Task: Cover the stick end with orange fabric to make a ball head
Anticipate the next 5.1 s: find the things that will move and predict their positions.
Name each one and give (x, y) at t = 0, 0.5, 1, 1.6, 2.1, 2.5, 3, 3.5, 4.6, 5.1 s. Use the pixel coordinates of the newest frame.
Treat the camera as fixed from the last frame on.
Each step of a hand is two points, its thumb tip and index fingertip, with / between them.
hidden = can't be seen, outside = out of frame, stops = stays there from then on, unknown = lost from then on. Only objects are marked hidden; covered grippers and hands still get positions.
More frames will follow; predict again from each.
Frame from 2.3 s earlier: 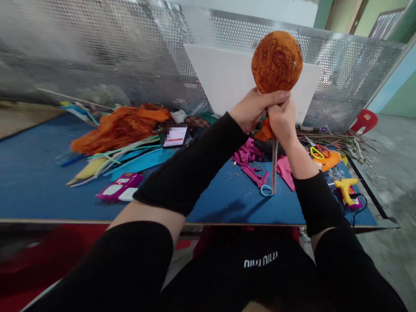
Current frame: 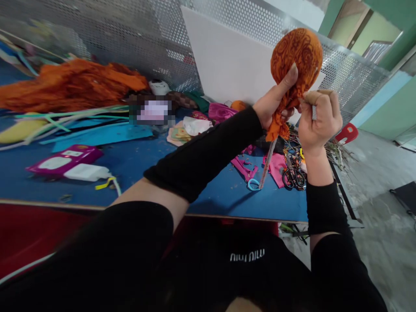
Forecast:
stick with orange fabric ball head: (296, 68) (295, 70) (289, 69) (287, 68) (311, 74) (314, 75) (304, 73) (286, 67) (266, 63) (267, 63)
right hand: (305, 94)/(294, 99) (291, 104)/(282, 108) (287, 108)/(278, 113) (280, 118)/(274, 109) (291, 91)/(319, 17) (299, 74)/(314, 48) (316, 91)/(315, 15) (320, 45)/(298, 29) (265, 115)/(266, 117) (268, 122)/(267, 128)

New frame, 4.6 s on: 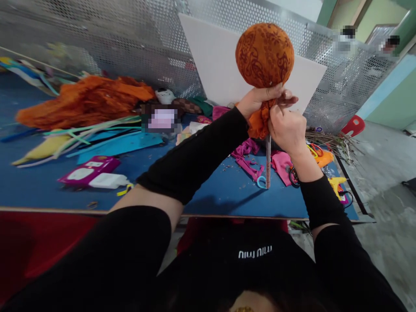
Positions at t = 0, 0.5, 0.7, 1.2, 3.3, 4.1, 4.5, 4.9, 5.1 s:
stick with orange fabric ball head: (265, 61) (267, 60) (264, 60) (277, 39) (298, 108) (268, 154) (269, 161) (266, 169) (263, 167)
left hand: (282, 83)/(277, 95) (291, 87)/(272, 99) (290, 91)/(270, 97) (312, 91)/(282, 95) (281, 116)/(280, 113) (262, 163)/(260, 161) (259, 161)/(260, 159) (263, 162)/(264, 164) (263, 163)/(264, 164)
right hand: (268, 113)/(269, 116) (271, 120)/(271, 127) (292, 127)/(286, 129) (307, 103)/(297, 91) (298, 125)/(319, 95) (264, 161)/(263, 164) (267, 158)/(270, 153) (262, 160)/(262, 161) (262, 160)/(263, 161)

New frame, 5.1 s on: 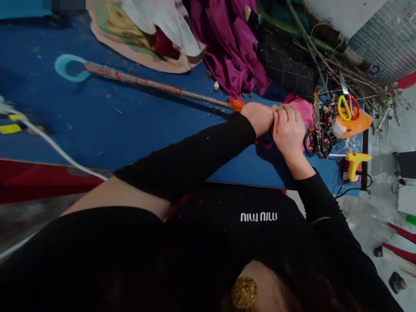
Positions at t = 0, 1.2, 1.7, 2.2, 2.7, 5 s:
stick with orange fabric ball head: (272, 121) (297, 109) hidden hidden hidden hidden
left hand: (274, 114)/(273, 115) (281, 103)/(278, 98) unknown
right hand: (274, 112)/(274, 111) (321, 115)/(314, 90) (382, 60)/(402, 2) unknown

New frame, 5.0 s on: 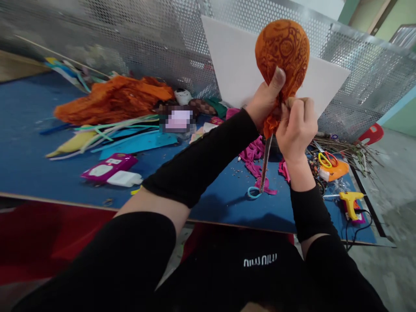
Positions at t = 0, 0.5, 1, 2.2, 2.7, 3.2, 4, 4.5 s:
stick with orange fabric ball head: (282, 59) (280, 59) (289, 62) (319, 63) (330, 70) (332, 69) (241, 76) hidden
right hand: (286, 105)/(281, 105) (277, 115)/(273, 111) (303, 82)/(304, 95) (291, 84)/(339, 23) (301, 98)/(294, 100) (301, 104)/(311, 88) (242, 149)/(235, 152) (275, 157)/(273, 159)

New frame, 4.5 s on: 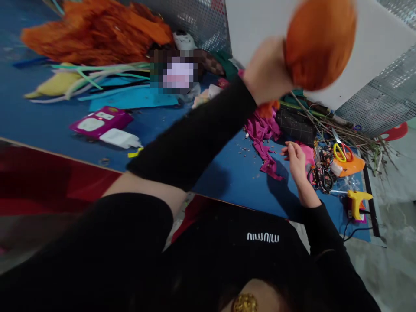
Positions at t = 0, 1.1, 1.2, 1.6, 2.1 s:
right hand: (288, 143)/(285, 144) (269, 149)/(279, 135) (270, 148)/(280, 135) (275, 146)/(283, 133) (269, 79)/(279, 72)

